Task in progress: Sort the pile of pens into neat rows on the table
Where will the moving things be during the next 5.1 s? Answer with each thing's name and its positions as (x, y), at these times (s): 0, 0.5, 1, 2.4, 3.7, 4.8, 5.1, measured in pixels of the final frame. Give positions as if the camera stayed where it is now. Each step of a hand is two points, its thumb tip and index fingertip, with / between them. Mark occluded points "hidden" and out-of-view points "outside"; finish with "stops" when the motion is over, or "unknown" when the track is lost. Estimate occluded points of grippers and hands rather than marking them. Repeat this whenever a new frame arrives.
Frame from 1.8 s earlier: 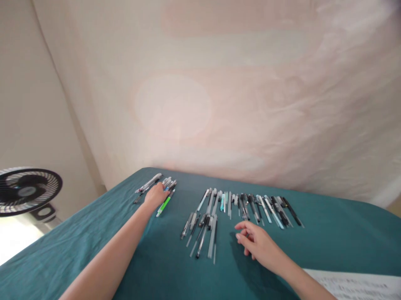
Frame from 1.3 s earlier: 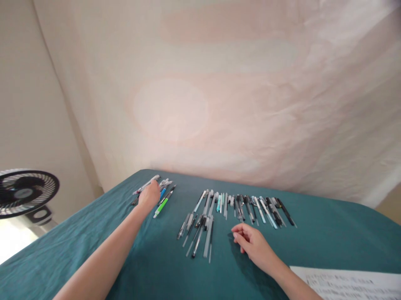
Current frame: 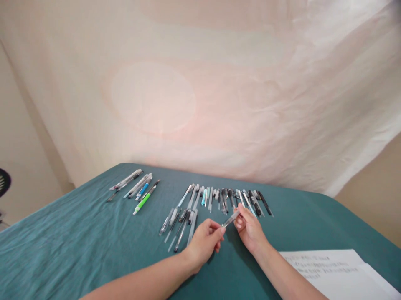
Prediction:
left hand: (225, 227)/(221, 231) (223, 226)/(219, 231) (222, 227)/(219, 233) (224, 229)/(222, 236) (223, 227)/(227, 238) (226, 229)/(228, 238) (226, 230)/(230, 241)
right hand: (240, 205)/(239, 212) (239, 206)/(239, 211) (240, 206)/(238, 210) (239, 205)/(236, 209) (241, 205)/(234, 206) stops

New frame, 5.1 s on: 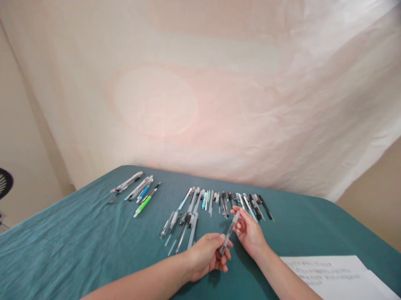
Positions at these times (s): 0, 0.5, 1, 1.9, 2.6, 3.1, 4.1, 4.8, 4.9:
translucent gray pen: (229, 232) (224, 226) (227, 229) (226, 245) stops
left hand: (227, 234)/(231, 245) (225, 231)/(227, 238) (219, 219)/(219, 217) (202, 197)/(202, 194) (206, 222)/(207, 210) (206, 221)/(206, 211) (214, 211)/(215, 216) (204, 227)/(200, 230) (204, 227)/(199, 229)
right hand: (240, 211)/(236, 208) (226, 221)/(221, 218) (225, 226)/(222, 224) (220, 236)/(215, 230) (222, 232)/(216, 225) (221, 232)/(216, 225) (221, 228)/(217, 234) stops

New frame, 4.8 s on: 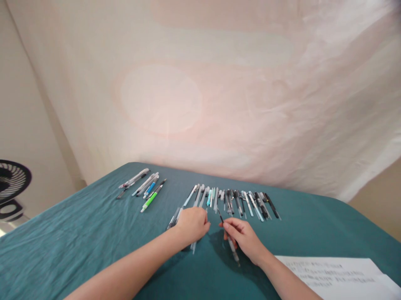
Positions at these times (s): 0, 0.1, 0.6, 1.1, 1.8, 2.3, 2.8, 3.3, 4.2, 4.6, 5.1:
translucent gray pen: (231, 242) (231, 242) (230, 245) (225, 243) (212, 224) (209, 227) (208, 226) (208, 226) hidden hidden hidden
blue grip pen: (150, 187) (150, 187) (150, 187) (150, 187) (150, 187) (150, 187) (151, 186) (151, 185) (235, 227) (232, 230) (232, 229)
left hand: (209, 223)/(205, 226) (209, 223)/(204, 225) (222, 216)/(221, 220) (211, 203)/(211, 205) (209, 213)/(210, 211) (198, 202)/(198, 203) (151, 184)/(151, 183) (151, 188)/(151, 188) (233, 233)/(235, 233) (229, 232)/(233, 241) (228, 232)/(233, 239)
right hand: (226, 225)/(221, 228) (225, 224)/(221, 228) (225, 226)/(222, 231) (224, 224)/(221, 222) (223, 225)/(220, 213) (217, 235)/(210, 227) (219, 233)/(212, 229) (220, 233)/(212, 230) (245, 209)/(244, 219) (242, 211)/(238, 217) (240, 213)/(237, 218)

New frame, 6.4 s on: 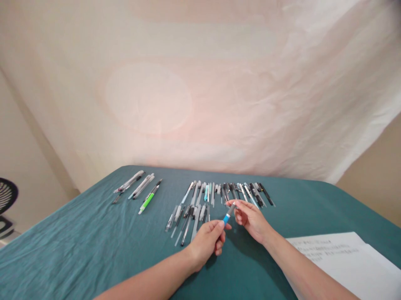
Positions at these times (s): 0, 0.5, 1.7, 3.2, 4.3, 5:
blue grip pen: (227, 218) (226, 219) (227, 219) (207, 215) (219, 220) (217, 220)
left hand: (224, 222)/(231, 228) (224, 221)/(231, 228) (225, 221)/(231, 229) (207, 211)/(211, 218) (220, 219)/(224, 223) (222, 221)/(223, 222)
right hand: (237, 202)/(230, 204) (236, 203)/(229, 203) (237, 201)/(234, 205) (211, 207)/(215, 208) (231, 195)/(229, 198) (223, 205)/(223, 209)

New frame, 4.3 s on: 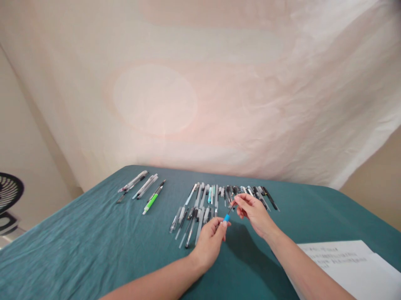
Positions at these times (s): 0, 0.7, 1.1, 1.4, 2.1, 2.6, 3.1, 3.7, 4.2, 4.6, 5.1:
blue grip pen: (225, 223) (223, 223) (222, 224) (212, 212) (218, 218) (225, 218) (224, 230) stops
left hand: (226, 222)/(230, 226) (229, 224)/(229, 225) (229, 226)/(228, 232) (218, 213)/(218, 217) (223, 219)/(224, 222) (228, 222)/(231, 219) (213, 207)/(213, 203) (190, 187)/(189, 183) (153, 187)/(150, 181) (146, 184)/(141, 179) (151, 185)/(147, 182)
right hand: (238, 198)/(235, 201) (230, 208)/(229, 211) (235, 202)/(234, 205) (224, 219)/(226, 212) (226, 211)/(222, 215) (230, 208)/(226, 213) (223, 218)/(226, 225) (225, 217)/(225, 213) stops

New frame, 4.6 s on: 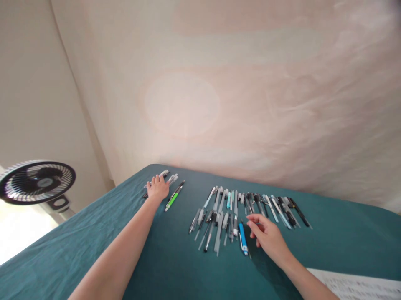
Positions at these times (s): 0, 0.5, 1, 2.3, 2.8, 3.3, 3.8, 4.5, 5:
gray pen with frosted cap: hidden hidden hidden (184, 188) (257, 229) (253, 234) (249, 244) (244, 240) (244, 236)
clear pen with black clip: (162, 180) (161, 181) (168, 185) hidden (170, 188) stops
left hand: (169, 181)/(164, 176) (172, 183)/(169, 180) (173, 190)/(173, 184) (187, 184)/(182, 190) (255, 223)/(247, 226) (259, 219)/(260, 228) (257, 221)/(258, 233) (244, 211)/(250, 218) (241, 211)/(246, 211)
right hand: (249, 222)/(247, 219) (249, 223)/(247, 220) (249, 223)/(246, 221) (252, 220)/(248, 218) (266, 210)/(260, 217) (261, 212)/(257, 217) (256, 216)/(254, 224) (260, 213)/(255, 218) (254, 221)/(251, 217)

